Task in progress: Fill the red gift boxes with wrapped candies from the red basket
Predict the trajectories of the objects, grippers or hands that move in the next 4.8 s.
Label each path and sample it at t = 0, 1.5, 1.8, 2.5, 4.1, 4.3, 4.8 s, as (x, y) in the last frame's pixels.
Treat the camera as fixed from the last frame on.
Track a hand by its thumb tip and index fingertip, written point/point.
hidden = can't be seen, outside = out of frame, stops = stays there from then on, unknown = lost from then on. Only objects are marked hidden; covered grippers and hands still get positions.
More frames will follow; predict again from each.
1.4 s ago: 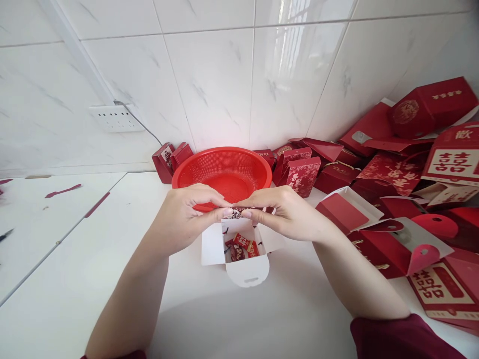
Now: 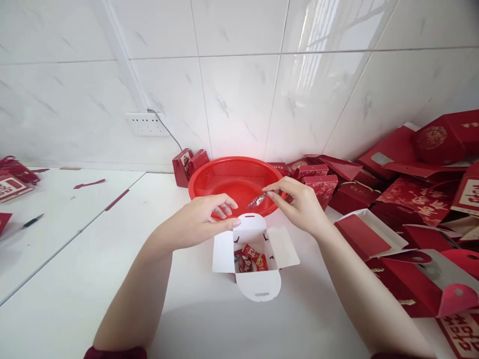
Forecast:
bright orange-red candy: (261, 263) hidden hidden hidden (269, 220) (269, 219) (264, 215)
right hand: (272, 193)/(264, 193) (260, 280)/(245, 264) (252, 267)/(244, 264) (249, 252)/(239, 246) (274, 219)/(263, 206) (274, 218)/(266, 203) (263, 217)/(260, 200)

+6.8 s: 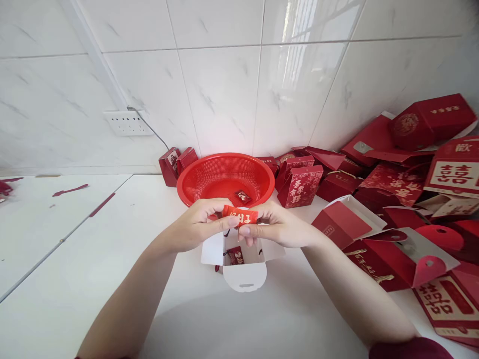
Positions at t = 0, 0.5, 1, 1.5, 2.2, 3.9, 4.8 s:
bright orange-red candy: (240, 216) (243, 213) (241, 218) (240, 216) (240, 217) (242, 234) (252, 224)
left hand: (241, 218)/(239, 231) (237, 212)/(236, 220) (241, 228)/(233, 229) (240, 225)/(234, 229) (236, 218)/(227, 229) (237, 219)/(221, 238) (233, 217)/(226, 220)
right hand: (241, 234)/(242, 242) (245, 228)/(245, 234) (243, 230)/(241, 231) (242, 224)/(246, 227) (240, 223)/(247, 227) (242, 234)/(251, 243) (254, 222)/(254, 226)

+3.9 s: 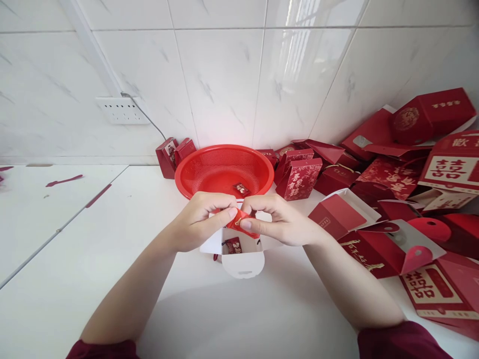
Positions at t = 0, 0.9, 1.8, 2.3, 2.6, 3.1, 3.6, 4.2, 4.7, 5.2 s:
open gift box with white flaps: (242, 242) (242, 242) (245, 242) (248, 245) (243, 238) (251, 240) (254, 230) stops
bright orange-red candy: (242, 222) (251, 214) (241, 202) (236, 195) stops
red candy with gold ends: hidden hidden (240, 242) (244, 242) (246, 242) (250, 243) (263, 243) (268, 249) (271, 262) (261, 248)
left hand: (237, 209)/(220, 227) (232, 207)/(225, 211) (233, 214)/(223, 217) (239, 232)/(230, 238) (240, 239)/(236, 247) (235, 211)/(223, 214) (256, 238)/(253, 247) (257, 262)/(252, 265) (258, 279)/(258, 282) (247, 256)/(247, 264)
right hand: (241, 223)/(250, 232) (253, 213)/(253, 217) (257, 189)/(253, 192) (241, 248)/(237, 249) unknown

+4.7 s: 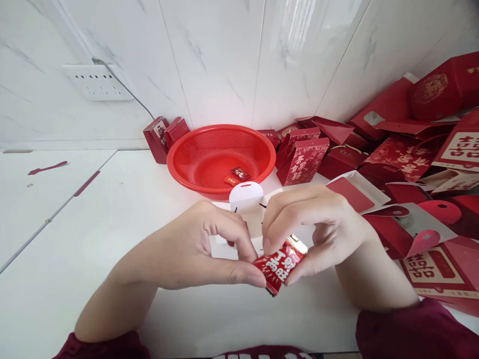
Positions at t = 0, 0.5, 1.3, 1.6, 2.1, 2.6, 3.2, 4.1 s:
red candy with gold ends: (280, 264) (266, 246) (253, 207) (256, 207) (253, 214) (253, 218) (255, 216) (212, 170)
left hand: (263, 280)/(262, 284) (248, 253)/(249, 262) (247, 216)/(253, 202) (246, 218)/(253, 200) (240, 222)/(247, 212) (241, 225)/(247, 217) (244, 226)/(249, 217) (215, 173)/(217, 170)
right hand: (288, 295)/(275, 261) (277, 258)/(267, 240) (269, 223)/(265, 197) (269, 224)/(268, 201) (267, 230)/(265, 208) (270, 228)/(265, 212) (270, 224)/(268, 215) (266, 201)/(262, 200)

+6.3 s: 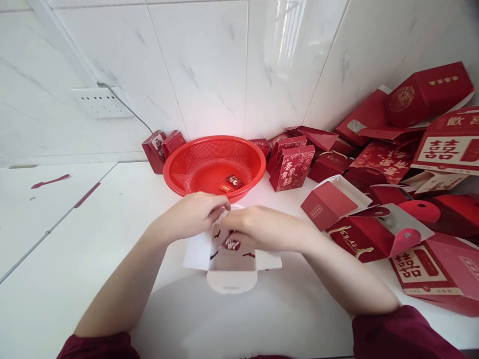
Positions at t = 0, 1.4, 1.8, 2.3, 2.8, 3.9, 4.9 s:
large maroon candy packet: hidden (226, 194) (226, 197) (225, 202) (223, 207) (223, 214) (243, 208)
left hand: (223, 209)/(228, 216) (218, 185)/(215, 198) (216, 186)/(210, 203) (211, 192)/(202, 208) (205, 200)/(195, 210) (203, 211)/(196, 216) (211, 196)/(208, 195)

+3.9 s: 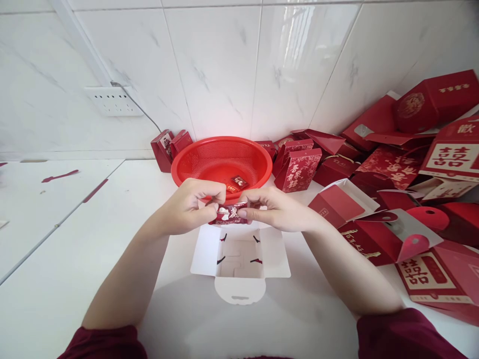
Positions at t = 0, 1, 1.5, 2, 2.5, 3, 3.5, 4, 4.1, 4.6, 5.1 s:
small dark red patterned candy: (239, 182) (239, 182) (237, 178) hidden hidden hidden (250, 189) (250, 189) (250, 189) (250, 189) hidden
bright orange-red candy: (231, 188) (231, 188) (231, 188) (232, 187) (244, 183) (264, 176) (305, 161) (289, 198) (276, 212) (242, 258) (242, 258)
large maroon candy packet: (231, 213) (250, 207) (231, 256) (231, 256) (231, 256) (231, 256) (231, 256) (231, 256) (231, 256) (231, 256) hidden
left hand: (215, 208)/(208, 213) (221, 194)/(218, 194) (218, 204)/(225, 206) (214, 205)/(221, 208) (218, 211)/(216, 219) (214, 200)/(217, 200) (213, 201)/(212, 200) (215, 199)/(218, 199) (217, 198)/(219, 199) (220, 196)/(226, 193) (242, 334)/(254, 301)
right hand: (239, 214)/(241, 219) (259, 204)/(264, 210) (234, 174)/(230, 175) (233, 181)/(219, 180) (234, 201)/(231, 202) (234, 200)/(229, 201) (304, 163)/(296, 156) (290, 207)/(279, 202) (278, 218)/(269, 217) (259, 203)/(253, 207) (292, 192)/(283, 192)

